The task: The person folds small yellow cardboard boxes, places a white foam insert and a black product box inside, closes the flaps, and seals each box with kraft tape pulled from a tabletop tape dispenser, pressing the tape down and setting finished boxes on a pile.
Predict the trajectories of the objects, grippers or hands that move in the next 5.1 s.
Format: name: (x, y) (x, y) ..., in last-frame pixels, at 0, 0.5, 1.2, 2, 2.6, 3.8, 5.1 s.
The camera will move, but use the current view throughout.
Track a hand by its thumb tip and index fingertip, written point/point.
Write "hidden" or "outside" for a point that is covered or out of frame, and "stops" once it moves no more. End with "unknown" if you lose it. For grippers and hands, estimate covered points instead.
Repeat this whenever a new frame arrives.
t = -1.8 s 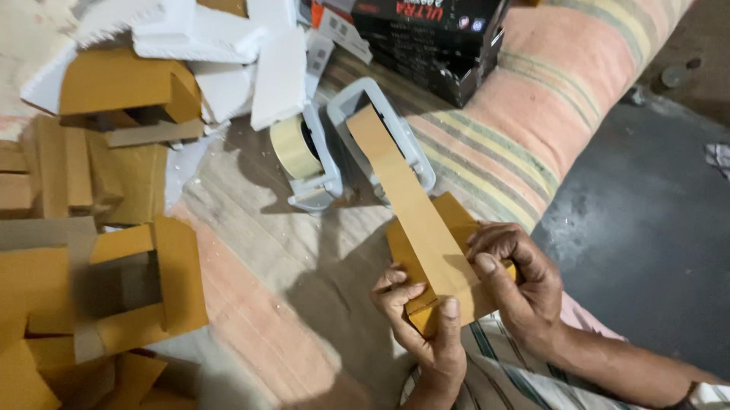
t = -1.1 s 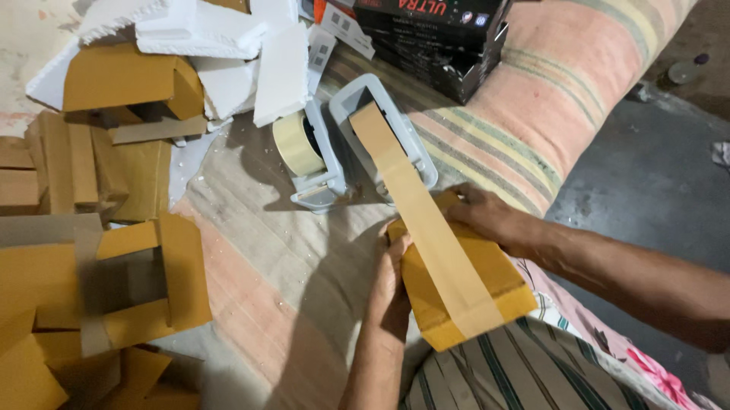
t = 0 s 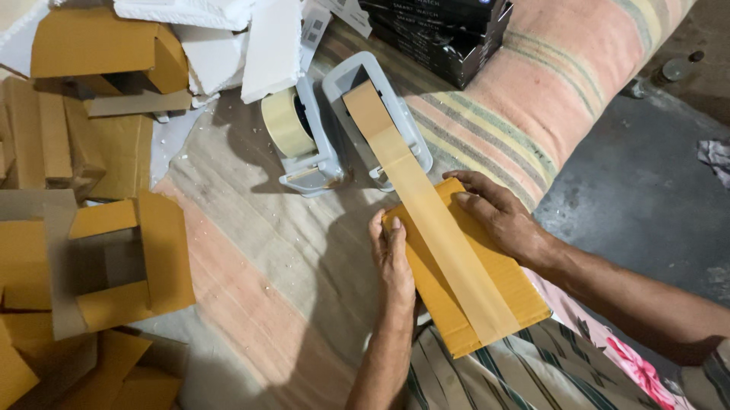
small yellow cardboard box: (467, 268) (470, 265) (476, 272) (479, 268) (482, 270) (482, 269) (426, 208)
left hand: (394, 223)/(389, 209) (396, 221)/(394, 206) (393, 221)/(397, 207) (395, 222)/(400, 207) (396, 224)/(401, 209) (397, 226)/(402, 209) (369, 173)/(376, 178)
right hand: (462, 196)/(445, 181) (466, 193)/(448, 177) (471, 193)/(454, 177) (470, 189)/(453, 174) (472, 190)/(455, 175) (473, 189)/(453, 175) (449, 198)/(456, 142)

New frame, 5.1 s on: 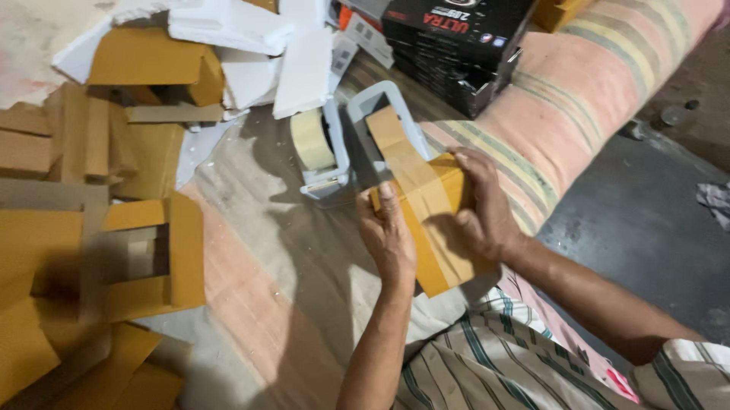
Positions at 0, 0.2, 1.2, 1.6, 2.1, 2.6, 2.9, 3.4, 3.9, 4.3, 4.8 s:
left hand: (385, 187)/(390, 194) (383, 185)/(386, 198) (379, 191)/(386, 200) (405, 210)/(382, 190) (423, 217)/(398, 204) (422, 216)/(396, 203) (419, 214)/(395, 203) (420, 214)/(394, 204) (416, 211)/(392, 201) (403, 220)/(388, 199) (397, 221)/(384, 199)
right hand: (458, 215)/(467, 164) (440, 308)/(458, 258) (414, 286)/(434, 217) (429, 218)/(440, 169) (430, 225)/(449, 181) (417, 206)/(441, 175) (425, 186)/(447, 171) (441, 175)/(447, 159) (437, 274)/(486, 191) (419, 243)/(486, 143) (430, 262)/(482, 161)

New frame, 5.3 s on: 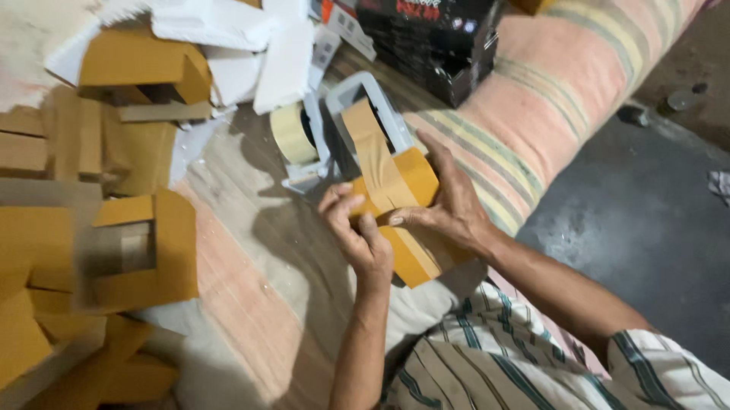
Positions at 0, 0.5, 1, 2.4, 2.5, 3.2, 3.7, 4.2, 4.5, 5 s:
small yellow cardboard box: (407, 214) (407, 225) (408, 240) (409, 232) (409, 233) (433, 278) (434, 269) (450, 271) (454, 275) (449, 271)
left hand: (368, 214)/(357, 199) (394, 235)/(353, 220) (380, 232)/(374, 228) (384, 256)/(371, 225) (408, 278)/(372, 226) (390, 257)/(387, 237) (378, 220)/(385, 213) (373, 218)/(393, 213) (373, 218)/(395, 215) (371, 216)/(388, 214)
right hand: (398, 233)/(427, 143) (411, 258)/(438, 187) (427, 210)/(433, 211) (471, 244)/(439, 191) (485, 235)/(438, 198) (446, 235)/(446, 208) (435, 205)/(435, 191) (449, 202)/(442, 192) (451, 200)/(444, 190) (450, 197)/(444, 185)

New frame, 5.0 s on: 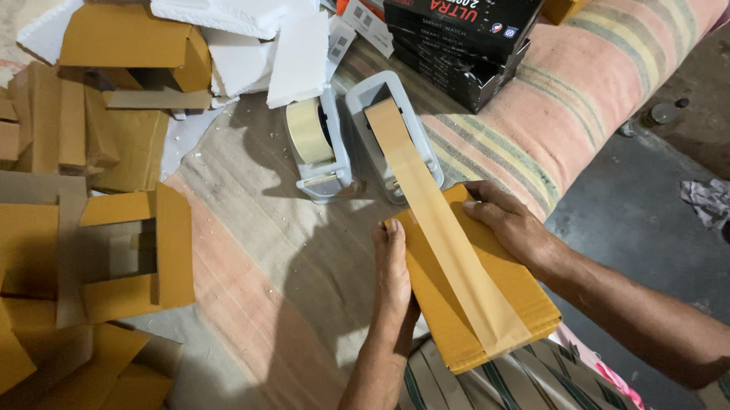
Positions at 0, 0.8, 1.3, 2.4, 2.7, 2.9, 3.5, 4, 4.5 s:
small yellow cardboard box: (470, 279) (476, 275) (479, 276) (454, 251) stops
left hand: (392, 222)/(405, 219) (397, 220)/(407, 211) (398, 219)/(407, 209) (405, 227)/(402, 209) stops
right hand: (472, 204)/(462, 190) (481, 204)/(471, 188) (481, 203)/(469, 185) (426, 328)/(442, 242) (409, 291)/(432, 210) (432, 329)/(447, 247) (453, 357)/(452, 271) (421, 315)/(423, 233) (474, 300)/(508, 232)

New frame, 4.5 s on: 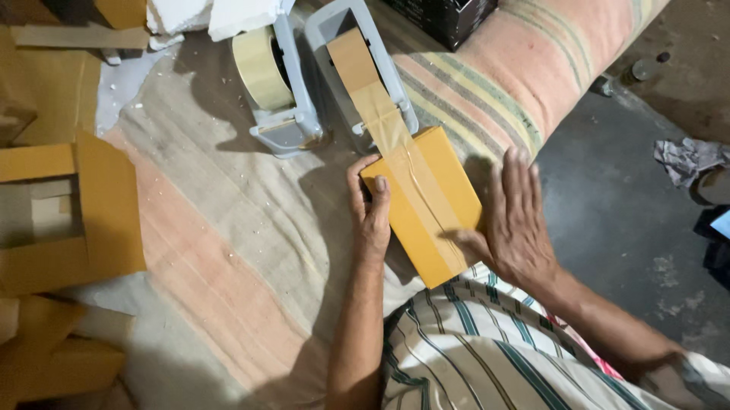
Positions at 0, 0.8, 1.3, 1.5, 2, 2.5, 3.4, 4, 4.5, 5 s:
small yellow cardboard box: (427, 206) (429, 207) (431, 209) (433, 209) (431, 209) (431, 209) (430, 206) (422, 211) (417, 197) (435, 233)
left hand: (379, 178)/(376, 160) (383, 180)/(379, 159) (382, 177)/(379, 158) (383, 177)/(379, 157) (381, 179)/(379, 160) (382, 180)/(380, 160) (377, 167)/(375, 155) (383, 155)/(373, 163) (377, 154)/(365, 158) (377, 141)/(387, 142)
right hand: (451, 256)/(487, 182) (446, 240)/(500, 158) (403, 130)/(463, 58) (405, 149)/(462, 65) (405, 134)/(447, 73) (447, 269)/(502, 164) (413, 153)/(413, 141) (404, 163)/(418, 144) (396, 157)/(413, 140) (408, 178)/(431, 162)

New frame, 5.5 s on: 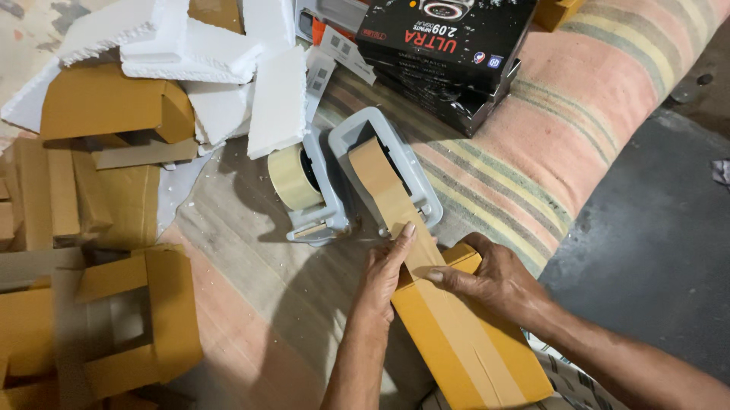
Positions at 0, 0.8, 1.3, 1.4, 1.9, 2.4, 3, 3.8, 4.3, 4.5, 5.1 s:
small yellow cardboard box: (471, 328) (471, 326) (433, 328) (412, 330) (419, 335) (419, 345) (425, 370) (418, 359) (416, 351) (416, 346) (421, 362)
left hand: (409, 228)/(420, 234) (419, 233)/(429, 236) (408, 326)/(405, 293) (398, 326)/(394, 297) (397, 333)/(392, 312) (392, 327)/(395, 302) outside outside/(399, 381) outside/(428, 388) outside/(436, 389) outside/(372, 403)
right hand: (432, 275)/(461, 247) (430, 268)/(445, 246) (438, 373)/(423, 280) (426, 371)/(407, 287) (421, 333)/(427, 282) (411, 359)/(438, 287) (442, 378)/(465, 314) (456, 358)/(460, 322) outside/(441, 367) outside/(450, 382) outside/(459, 389)

